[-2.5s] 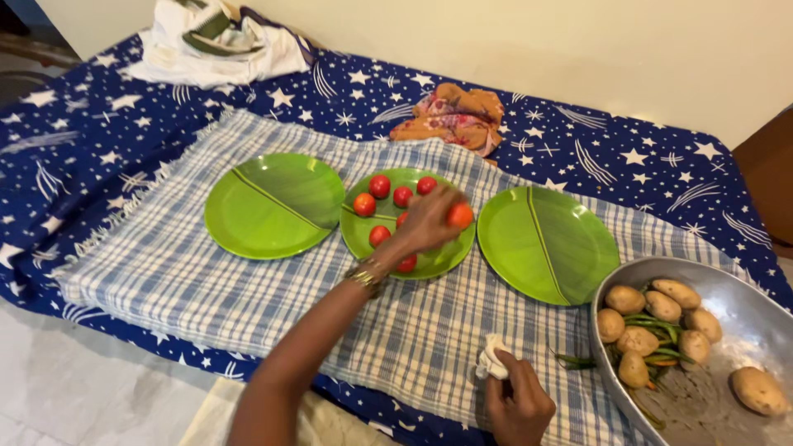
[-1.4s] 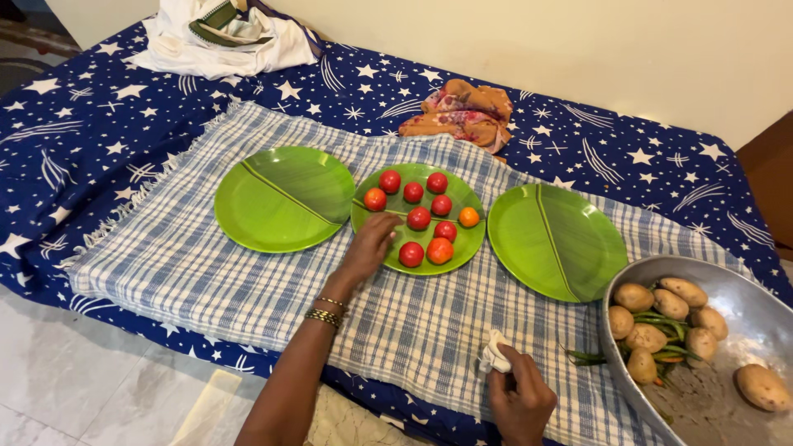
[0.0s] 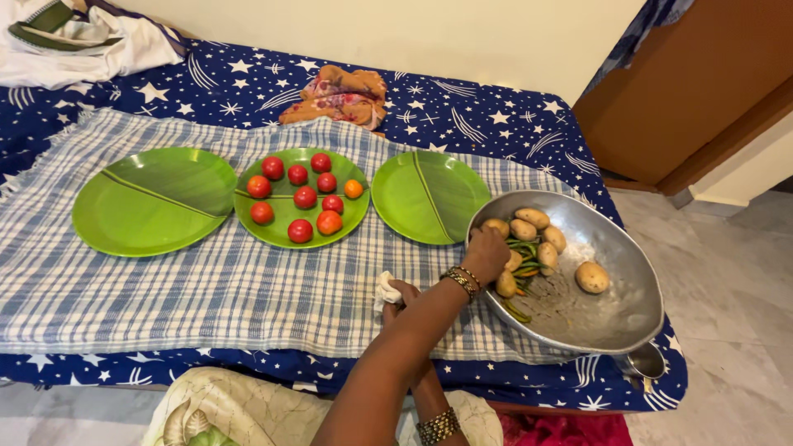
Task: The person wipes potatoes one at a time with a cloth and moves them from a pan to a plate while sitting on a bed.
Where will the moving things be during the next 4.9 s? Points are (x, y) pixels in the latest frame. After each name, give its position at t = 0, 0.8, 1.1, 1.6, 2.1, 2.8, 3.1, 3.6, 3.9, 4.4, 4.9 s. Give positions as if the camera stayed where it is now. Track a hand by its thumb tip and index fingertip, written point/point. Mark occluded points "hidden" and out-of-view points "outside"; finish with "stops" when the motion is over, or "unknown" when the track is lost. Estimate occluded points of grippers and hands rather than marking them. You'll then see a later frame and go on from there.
oval brown potato: hidden (357, 273) (357, 303) (346, 325) (321, 371) (312, 375) (325, 404) (326, 390) (316, 383) (330, 388) (331, 401)
small white wiping cloth: (387, 292) (378, 297) (367, 300) (366, 313) (340, 362) (329, 419) (340, 417) (348, 412) (320, 419) (335, 416) (337, 415)
left hand: (500, 260)/(494, 249) (358, 298)/(350, 255) (359, 328)/(356, 282) (342, 365)/(334, 301) (314, 416)/(301, 342) (307, 425)/(297, 348) outside/(315, 382) outside/(314, 373) (311, 437)/(308, 356) (322, 430)/(328, 360) (323, 439)/(330, 387)
right hand: (388, 301)/(392, 281) (382, 313)/(378, 296) (372, 315)/(367, 294) (367, 334)/(368, 307) (342, 383)/(340, 353) (331, 434)/(330, 409) (344, 438)/(339, 409) (343, 427)/(351, 401) (333, 440)/(324, 413) (340, 441)/(334, 414) (343, 437)/(333, 409)

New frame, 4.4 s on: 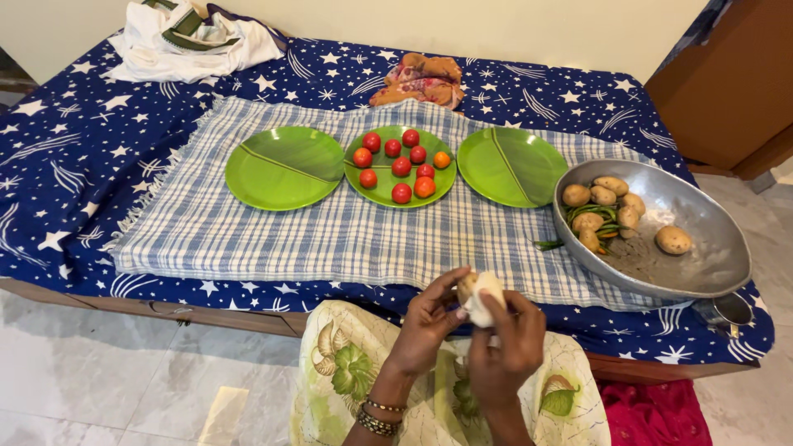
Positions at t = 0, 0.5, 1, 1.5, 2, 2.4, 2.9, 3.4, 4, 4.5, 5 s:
small white wiping cloth: (486, 299) (486, 299) (487, 302) (483, 303) (491, 307) (481, 307) (501, 300) (493, 301) (503, 299) (501, 300) (497, 301)
left hand: (470, 314)/(468, 267) (469, 322)/(475, 283) (475, 325)/(476, 286) (471, 320)/(469, 271) (471, 325)/(470, 277) (470, 322)/(469, 277) (473, 318)/(470, 272) (457, 301)/(456, 267) (466, 307)/(465, 267) (469, 318)/(471, 273) (471, 318)/(474, 277)
right hand: (487, 320)/(489, 293) (487, 319)/(487, 290) (488, 321)/(487, 294) (485, 321)/(485, 297) (489, 322)/(495, 298) (483, 331)/(484, 300) (495, 313)/(505, 289) (485, 313)/(497, 289) (496, 311)/(507, 286) (496, 309)/(504, 283) (492, 311)/(501, 287)

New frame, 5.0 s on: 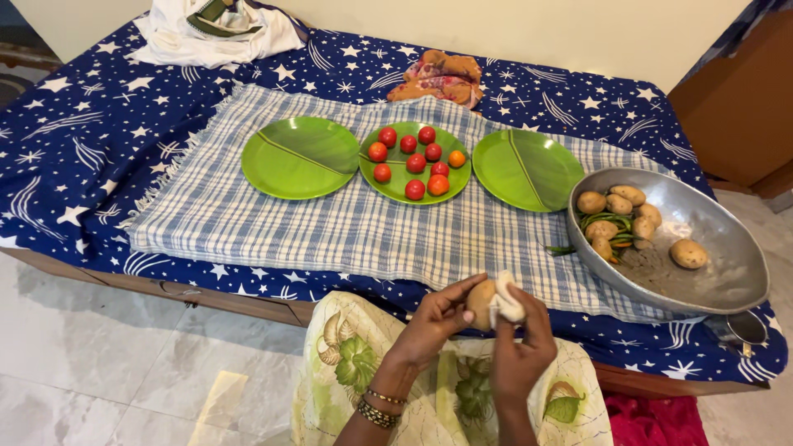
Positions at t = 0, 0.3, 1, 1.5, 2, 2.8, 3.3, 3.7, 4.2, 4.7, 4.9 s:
oval brown potato: (482, 302) (469, 289) (478, 299) (470, 296) (465, 281) (479, 299) stops
small white wiping cloth: (506, 300) (486, 295) (499, 296) (486, 295) (485, 300) (505, 299) (488, 297) (495, 300) (502, 300) stops
left hand: (478, 316)/(484, 275) (473, 303)/(477, 273) (479, 322)/(482, 283) (476, 327)/(482, 276) (473, 304)/(465, 258) (478, 326)/(482, 271) (479, 335)/(494, 289) (475, 317)/(471, 269) (482, 320)/(481, 274) (472, 316)/(477, 273) (476, 310)/(476, 276)
right hand: (500, 310)/(511, 286) (485, 318)/(489, 291) (495, 311)/(502, 287) (487, 319)/(485, 290) (484, 314)/(494, 288) (499, 309)/(507, 285) (489, 315)/(486, 288) (491, 308)/(498, 286) (497, 308)/(507, 285) (504, 310)/(515, 287) (498, 307)/(507, 287)

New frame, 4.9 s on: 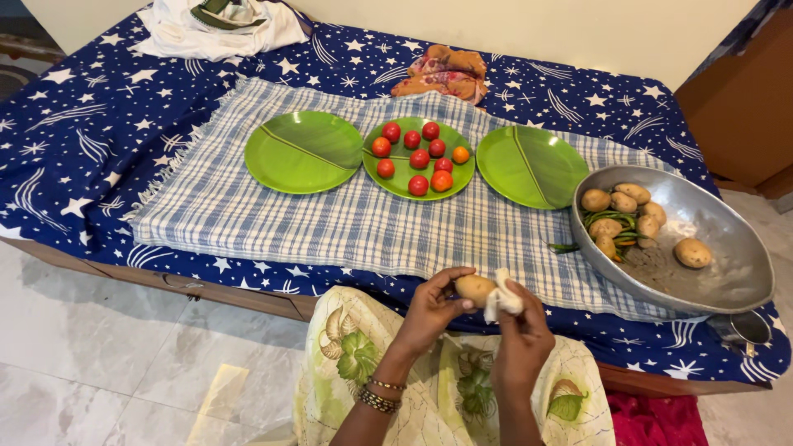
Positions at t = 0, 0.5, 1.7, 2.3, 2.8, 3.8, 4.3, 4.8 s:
oval brown potato: (475, 290) (479, 287) (476, 289) (462, 278) (472, 281) (474, 291) stops
small white wiping cloth: (503, 296) (508, 297) (502, 295) (483, 294) (487, 293) (497, 293) (506, 294) (508, 295)
left hand: (475, 305)/(475, 271) (481, 306)/(471, 277) (463, 285)/(471, 277) (455, 277)/(459, 265) (474, 303)/(476, 264) (459, 283)/(470, 273) (470, 291)/(481, 286) (470, 290)/(484, 280)

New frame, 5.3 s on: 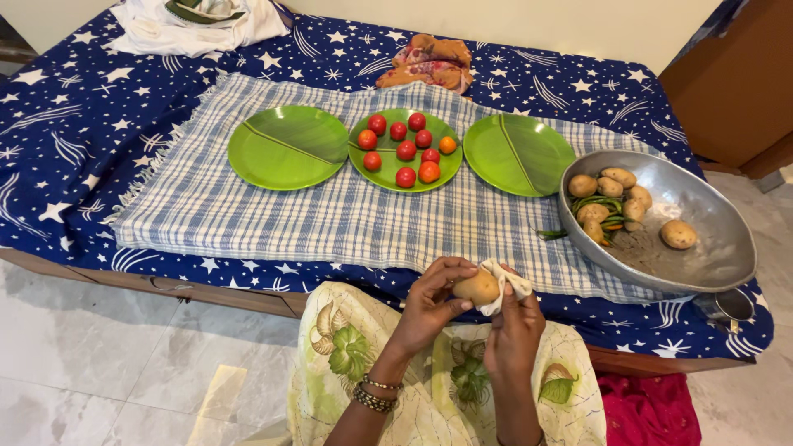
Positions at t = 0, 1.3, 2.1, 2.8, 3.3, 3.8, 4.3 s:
oval brown potato: (476, 287) (461, 274) (461, 282) (466, 280) (467, 277) (469, 277) (463, 269)
small white wiping cloth: (507, 285) (492, 287) (495, 285) (494, 285) (494, 289) (497, 287) (477, 288)
left hand: (474, 306)/(476, 274) (462, 289)/(456, 247) (464, 302)/(459, 255) (466, 298)/(462, 255) (465, 294)/(460, 253) (466, 294)/(462, 253) (459, 281)/(458, 252)
right hand: (509, 285)/(505, 267) (487, 293)/(496, 272) (493, 290)/(496, 270) (490, 292)/(496, 272) (487, 292)/(492, 272) (489, 291)/(494, 270) (467, 297)/(483, 274)

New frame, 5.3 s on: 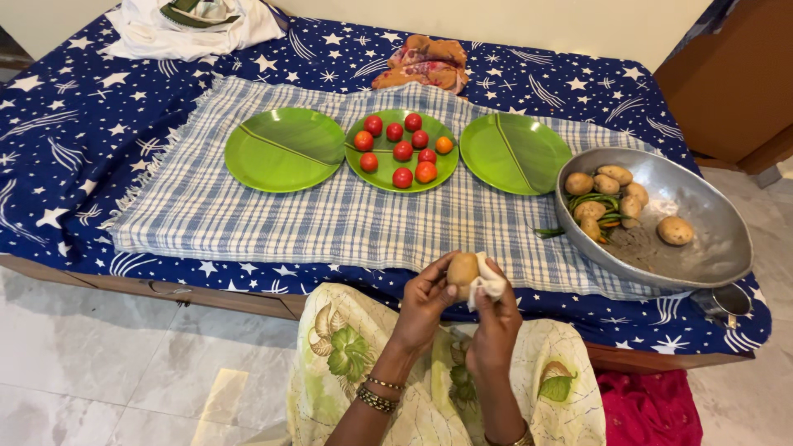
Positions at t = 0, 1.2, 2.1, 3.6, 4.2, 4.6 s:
oval brown potato: (462, 273) (452, 269) (446, 263) (451, 264) (452, 271) (459, 276)
small white wiping cloth: (487, 281) (470, 281) (460, 272) (478, 280) (473, 289) (480, 286)
left hand: (460, 285)/(459, 252) (450, 287)/(448, 258) (446, 283)/(440, 248) (452, 283)/(438, 249) (455, 287)/(448, 255) (455, 290)/(449, 256)
right hand: (479, 286)/(488, 262) (465, 291)/(472, 262) (458, 285)/(465, 254) (473, 285)/(478, 261) (474, 290)/(477, 270) (475, 288)/(477, 270)

